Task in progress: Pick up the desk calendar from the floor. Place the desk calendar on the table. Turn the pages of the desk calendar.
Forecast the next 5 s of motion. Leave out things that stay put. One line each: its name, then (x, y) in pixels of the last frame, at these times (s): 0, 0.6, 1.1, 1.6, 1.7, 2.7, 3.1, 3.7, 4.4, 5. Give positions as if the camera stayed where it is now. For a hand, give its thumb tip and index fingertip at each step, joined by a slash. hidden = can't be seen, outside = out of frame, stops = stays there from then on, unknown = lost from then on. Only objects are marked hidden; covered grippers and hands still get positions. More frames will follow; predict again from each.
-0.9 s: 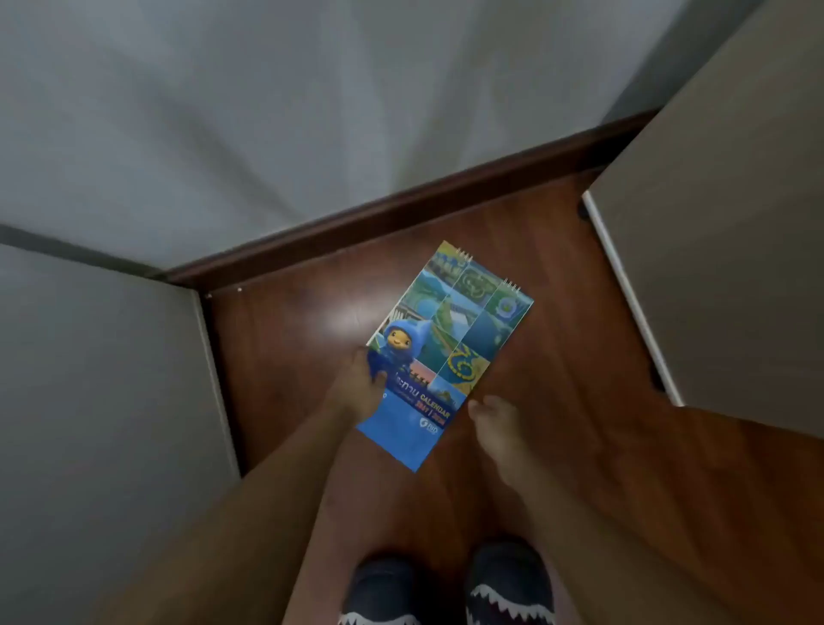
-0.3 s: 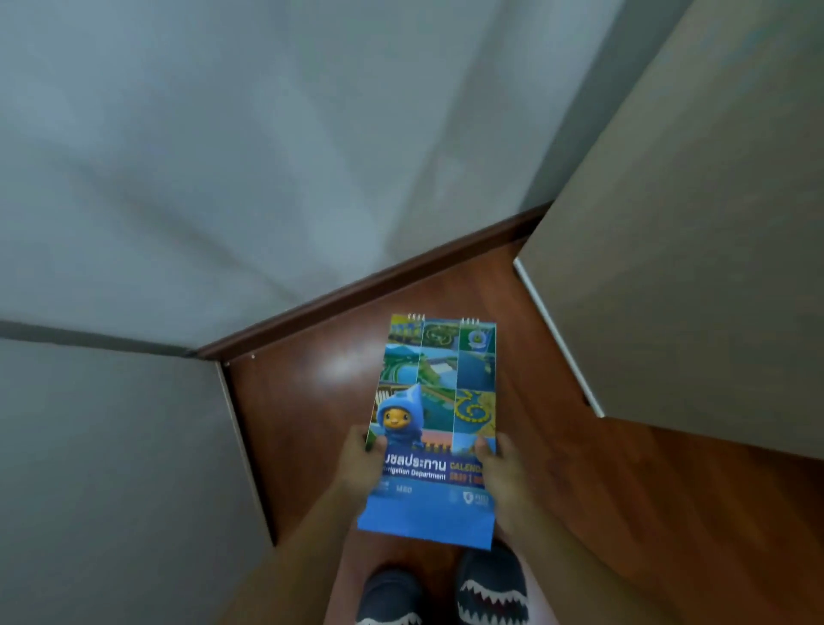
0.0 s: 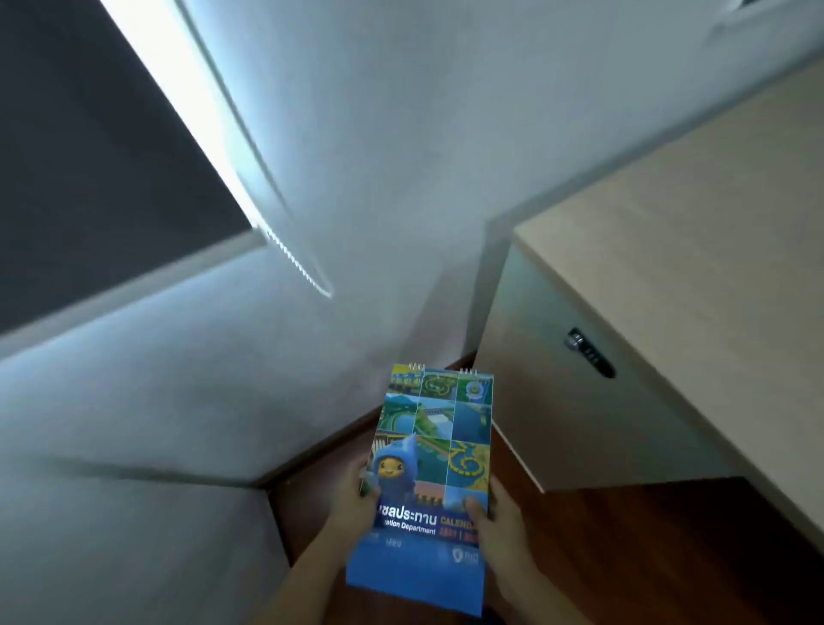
spiral-bound desk calendar: (430, 470) outside hidden hidden hidden outside outside outside outside hidden
left hand: (371, 497)/(380, 468) outside unknown
right hand: (462, 500)/(474, 477) outside unknown

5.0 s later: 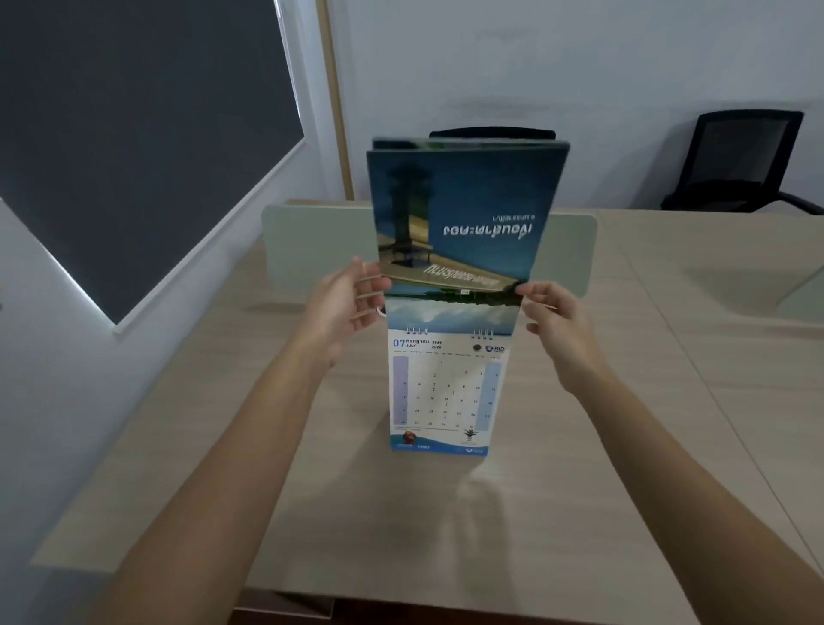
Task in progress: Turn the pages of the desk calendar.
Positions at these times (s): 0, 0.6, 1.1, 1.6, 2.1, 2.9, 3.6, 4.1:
spiral-bound desk calendar: (445, 380) (445, 367) (439, 396) (447, 443) (448, 422) (435, 389) (500, 322) (554, 284)
left hand: (362, 259)/(385, 268) (398, 330)/(375, 313) (402, 327)/(413, 352) (397, 386)/(398, 409) (401, 374)/(400, 395) (354, 321)/(406, 344) (460, 297)/(467, 295) (516, 271)/(520, 269)
right hand: (527, 302)/(516, 295) (504, 332)/(524, 320) (520, 332)/(488, 367) (471, 406)/(498, 410) (472, 304)/(482, 303) (513, 382)/(481, 358) (553, 311)/(541, 301) (596, 274)/(584, 264)

